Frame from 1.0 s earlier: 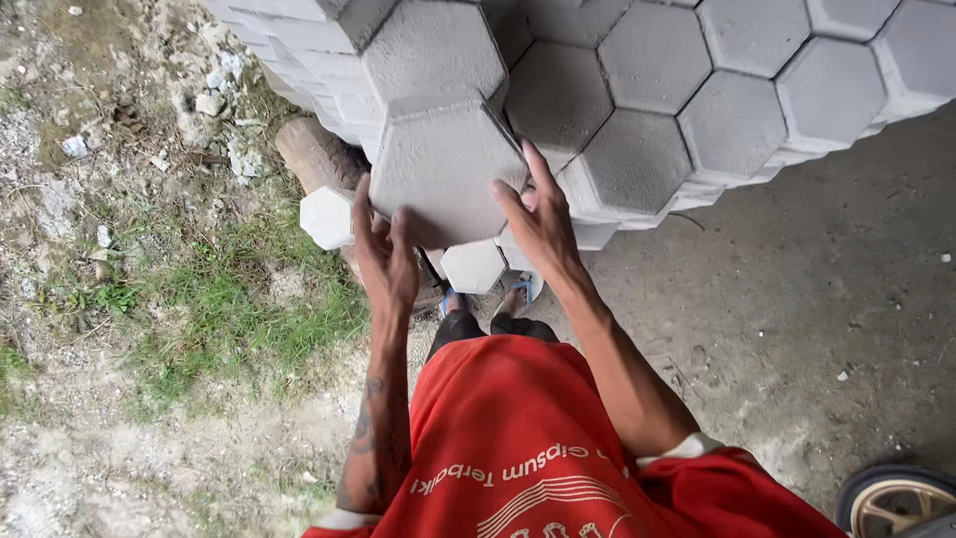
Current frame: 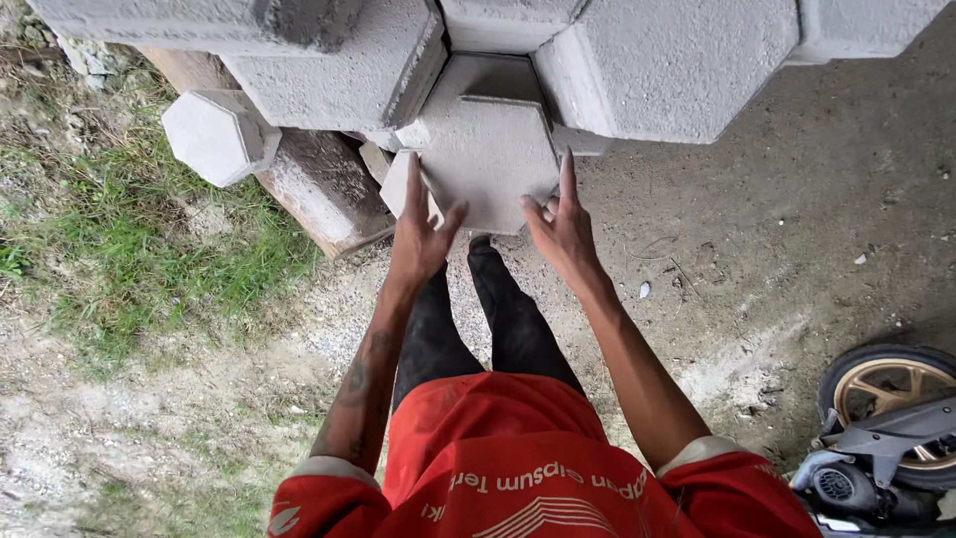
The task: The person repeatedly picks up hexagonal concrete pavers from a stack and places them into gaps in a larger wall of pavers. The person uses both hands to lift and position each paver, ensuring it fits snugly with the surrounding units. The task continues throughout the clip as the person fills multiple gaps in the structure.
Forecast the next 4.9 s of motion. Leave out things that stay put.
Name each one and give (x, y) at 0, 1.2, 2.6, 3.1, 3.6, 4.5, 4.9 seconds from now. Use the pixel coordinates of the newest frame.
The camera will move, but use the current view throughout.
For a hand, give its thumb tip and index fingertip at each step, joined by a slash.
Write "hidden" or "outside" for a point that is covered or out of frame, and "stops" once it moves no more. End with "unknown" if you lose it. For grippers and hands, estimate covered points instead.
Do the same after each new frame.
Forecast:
gray hexagonal concrete paver: (481, 164) (490, 144) (468, 140) (468, 140) (468, 140) hidden hidden
gray hexagonal concrete paver: (187, 15) (187, 15) outside (382, 313) (492, 217) (490, 151) (413, 220)
left hand: (470, 212)/(413, 161) (471, 212)/(477, 163) outside (313, 357)/(268, 289) (450, 226)/(411, 190) (460, 237)/(471, 175) (323, 210)/(352, 204)
right hand: (529, 209)/(573, 160) (514, 217)/(514, 166) outside (486, 313)/(528, 255) (551, 233)/(580, 200) (532, 225)/(516, 180) (486, 192)/(473, 172)

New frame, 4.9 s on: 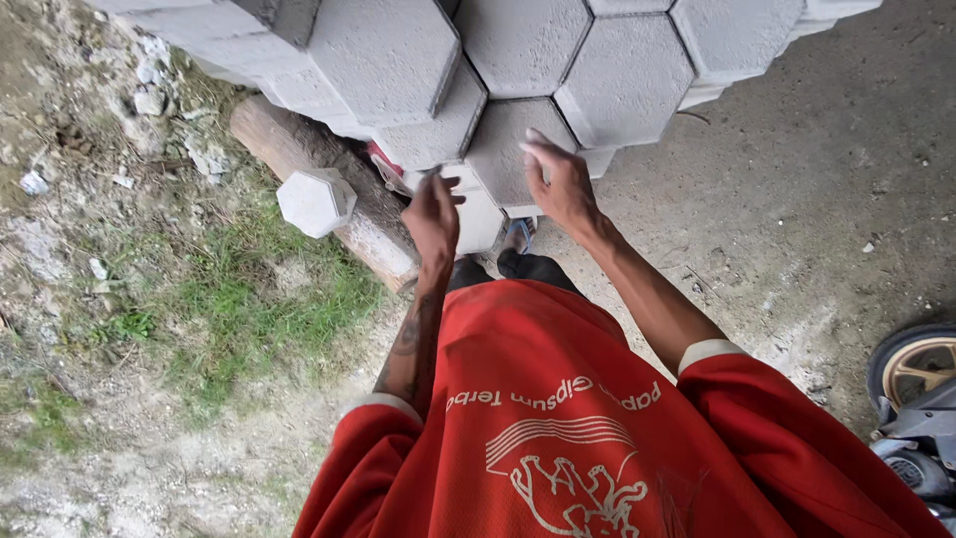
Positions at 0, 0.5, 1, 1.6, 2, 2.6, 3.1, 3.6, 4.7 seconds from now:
gray hexagonal concrete paver: (384, 54) (375, 63) (395, 92) (522, 180) (530, 179) (526, 147) stops
left hand: (441, 183)/(454, 181) (347, 139)/(330, 105) (343, 140)/(339, 121) (472, 207)/(462, 187) (531, 240)/(509, 187) (513, 219)/(524, 177) (606, 213)/(602, 175) (895, 175)/(892, 154) outside
right hand: (527, 165)/(519, 155) (438, 86)/(444, 107) (434, 70)/(457, 45) (583, 181)/(590, 164) (545, 232)/(571, 183) (549, 214)/(548, 173) (634, 193)/(635, 170) (945, 172)/(926, 160) outside

